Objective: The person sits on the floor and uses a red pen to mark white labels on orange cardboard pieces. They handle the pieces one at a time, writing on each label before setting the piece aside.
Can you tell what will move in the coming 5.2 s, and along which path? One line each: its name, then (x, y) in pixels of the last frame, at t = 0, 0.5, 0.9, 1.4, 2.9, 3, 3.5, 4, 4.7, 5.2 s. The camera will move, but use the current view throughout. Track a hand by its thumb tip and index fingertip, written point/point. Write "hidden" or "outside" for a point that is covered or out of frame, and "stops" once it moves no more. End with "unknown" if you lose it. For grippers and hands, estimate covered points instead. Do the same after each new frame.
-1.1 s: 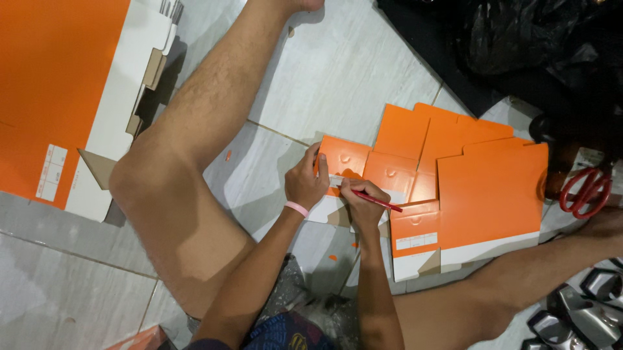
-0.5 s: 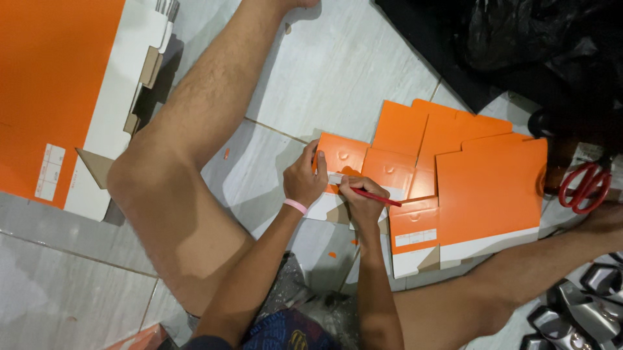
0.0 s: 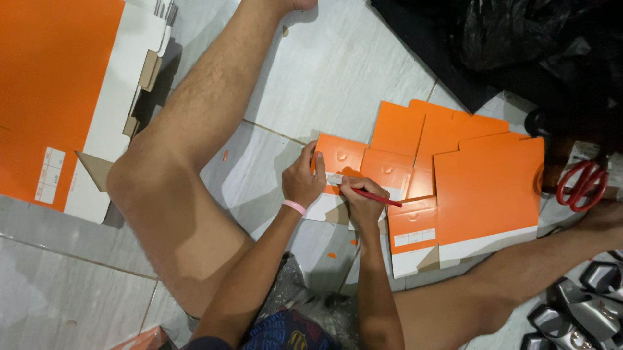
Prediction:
red pen: (374, 197) (374, 196) (375, 198) (387, 206) (512, 216) (508, 211) (518, 217) (477, 207) (597, 305) (468, 226)
bundle of orange cardboard pieces: (447, 187) (447, 187) (447, 187) (447, 187) (462, 198) (464, 199) (443, 212) (404, 229) (443, 224) (399, 191)
left hand: (320, 151)/(317, 137) (321, 150)/(318, 137) (320, 150)/(317, 136) (321, 151)/(318, 138) (372, 207)/(351, 174) (387, 212)/(361, 178) (361, 206)/(351, 182) (322, 238)/(309, 211) (301, 161)/(296, 124) (329, 180)/(303, 165)
right hand: (344, 177)/(347, 185) (344, 177)/(348, 187) (344, 177)/(348, 186) (359, 182)/(362, 195) (528, 190)/(529, 193) (520, 191)/(528, 193) (533, 193)/(535, 196) outside (585, 258)/(559, 256) (476, 200)/(485, 199)

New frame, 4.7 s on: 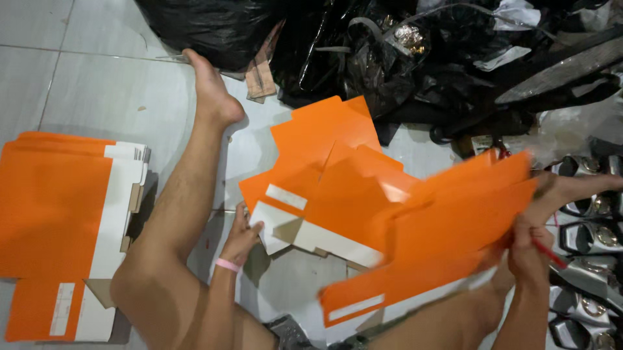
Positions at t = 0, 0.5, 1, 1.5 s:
red pen: (545, 251) (415, 225) (456, 216) (397, 229)
bundle of orange cardboard pieces: (389, 228) (347, 216) (372, 202) (348, 201)
left hand: (265, 220)/(255, 195) (293, 228)/(271, 224) (258, 236)/(239, 217) (253, 221)/(241, 217)
right hand: (513, 216)/(501, 224) (409, 202)/(418, 200) outside/(611, 163) (382, 209)/(396, 192)

